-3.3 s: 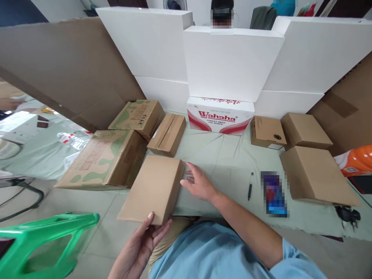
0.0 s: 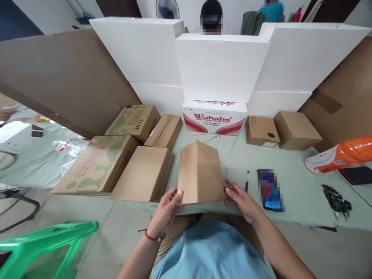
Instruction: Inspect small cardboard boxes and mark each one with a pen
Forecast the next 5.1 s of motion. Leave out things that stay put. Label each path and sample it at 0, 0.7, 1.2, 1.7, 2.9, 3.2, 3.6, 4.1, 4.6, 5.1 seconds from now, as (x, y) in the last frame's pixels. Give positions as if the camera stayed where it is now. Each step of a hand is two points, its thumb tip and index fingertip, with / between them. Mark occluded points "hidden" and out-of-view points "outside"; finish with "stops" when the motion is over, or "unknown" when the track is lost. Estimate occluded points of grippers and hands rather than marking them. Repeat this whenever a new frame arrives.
taped cardboard box with black corner mark: (201, 174) (194, 172) (213, 176) (198, 186) (213, 190) (212, 189) (219, 183) (213, 190) (215, 185) (214, 188)
pen: (247, 181) (247, 181) (247, 181) (247, 181) (247, 181) (247, 181) (247, 181) (247, 181) (248, 181) (252, 193)
left hand: (185, 192)/(188, 186) (180, 192)/(182, 184) (192, 194)/(190, 185) (175, 186)/(182, 177) (187, 197)/(189, 183) unknown
right hand: (227, 187)/(223, 180) (217, 208)/(211, 191) unknown

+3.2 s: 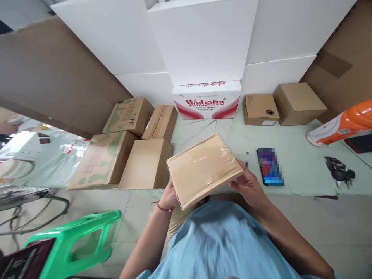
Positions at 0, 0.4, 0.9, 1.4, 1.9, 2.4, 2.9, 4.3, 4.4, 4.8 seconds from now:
taped cardboard box with black corner mark: (205, 170) (213, 164) (208, 172) (207, 166) (208, 170) (206, 149) (204, 147) stops
pen: (246, 159) (246, 159) (246, 159) (247, 162) (251, 172) (255, 172) (229, 165) (229, 170) stops
right hand: (228, 182)/(227, 162) (232, 169)/(228, 162) (224, 178)/(228, 166) (242, 166)/(246, 163) (243, 172)/(246, 175) (242, 170)/(243, 170) (213, 166)/(212, 166) (212, 166)/(213, 167) (210, 169)/(211, 171) (212, 172)/(213, 174)

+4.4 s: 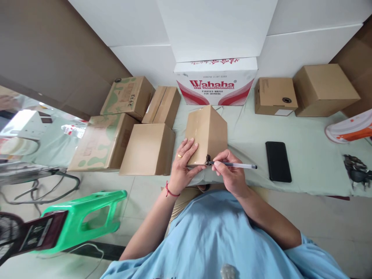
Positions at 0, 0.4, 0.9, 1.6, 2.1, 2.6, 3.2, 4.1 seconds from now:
taped cardboard box with black corner mark: (206, 135) (206, 135) (205, 137) (196, 149) (160, 122) (150, 104) (139, 85) (150, 91)
pen: (235, 165) (237, 165) (247, 159) (239, 161) stops
left hand: (206, 168)/(198, 144) (206, 168)/(198, 144) (202, 167)/(194, 145) (187, 164)/(183, 156) (131, 131)/(138, 132) unknown
right hand: (214, 161)/(215, 162) (215, 163)/(216, 166) (232, 155)/(232, 159) (240, 167)/(241, 173) (243, 168)/(241, 173) (244, 168)/(242, 173) (244, 169)/(243, 175) (280, 124)/(288, 118)

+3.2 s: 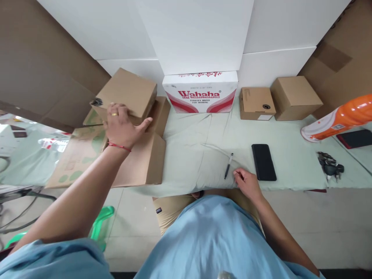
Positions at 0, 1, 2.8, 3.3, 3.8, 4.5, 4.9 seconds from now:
taped cardboard box with black corner mark: (128, 96) (140, 101) (136, 102) stops
small cardboard box with round logo: (257, 103) (257, 103) hidden (253, 119) (202, 154) (195, 160) (184, 168)
left hand: (156, 120)/(134, 110) (140, 103)/(109, 93) (185, 167)/(186, 171) (186, 167)/(188, 171) (177, 166)/(190, 161) (177, 182)/(173, 169) (159, 178)/(167, 168)
right hand: (234, 172)/(233, 177) (262, 127)/(269, 122) unknown

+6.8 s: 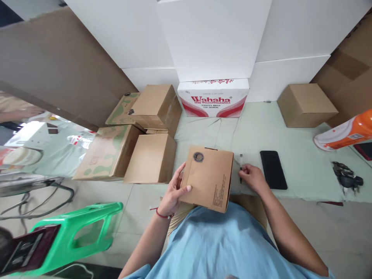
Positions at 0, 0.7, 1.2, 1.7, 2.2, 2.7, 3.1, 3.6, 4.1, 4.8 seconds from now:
black smartphone: (273, 170) (273, 170) (273, 170) (273, 170) (273, 170) (273, 170) (273, 170) (272, 166) (269, 168) (217, 162)
pen: (241, 168) (226, 151) (220, 152) (225, 150) (227, 150) (229, 153) (252, 168) (249, 169) stops
small cardboard box with round logo: (208, 178) (222, 181) (222, 180) (222, 180) (222, 180) (222, 180) (225, 176) (222, 173) (211, 167) (201, 165)
left hand: (192, 187)/(187, 165) (215, 175)/(221, 169) (215, 171)/(221, 167) (214, 171)/(220, 167) (214, 171)/(219, 167) (214, 171)/(219, 167) (214, 170)/(219, 166) (222, 186)/(222, 177) (206, 190)/(217, 179) (211, 189)/(221, 181)
right hand: (239, 171)/(244, 175) (223, 153)/(222, 156) (220, 154)/(219, 157) (225, 153)/(224, 155) (227, 154)/(227, 157) (227, 153)/(225, 155) (248, 167)/(255, 176) (262, 174)/(280, 168) (260, 176)/(275, 167) (214, 172)/(225, 156)

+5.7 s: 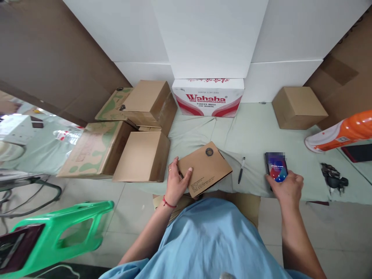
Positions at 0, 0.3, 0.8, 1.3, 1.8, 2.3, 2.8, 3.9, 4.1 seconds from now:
small cardboard box with round logo: (205, 169) (207, 173) (202, 168) (128, 147) (125, 149) stops
plain taped cardboard box: (299, 108) (299, 108) (299, 108) (299, 108) (291, 106) (256, 115) (251, 116) (220, 144) (225, 151)
left hand: (190, 168)/(180, 158) (188, 170)/(184, 164) (174, 181)/(168, 170) (91, 178)/(73, 171) (169, 187)/(170, 186) (183, 182)/(188, 183) (194, 181)/(197, 181) (175, 172)/(185, 159) (165, 171)/(186, 159)
right hand: (267, 175)/(284, 171) (256, 168)/(261, 164) (234, 172)/(238, 153) (288, 146)/(289, 144) (273, 122)/(278, 114) (265, 122)/(269, 129) (269, 101)/(272, 99) (241, 159)/(244, 149) (246, 160)/(248, 150)

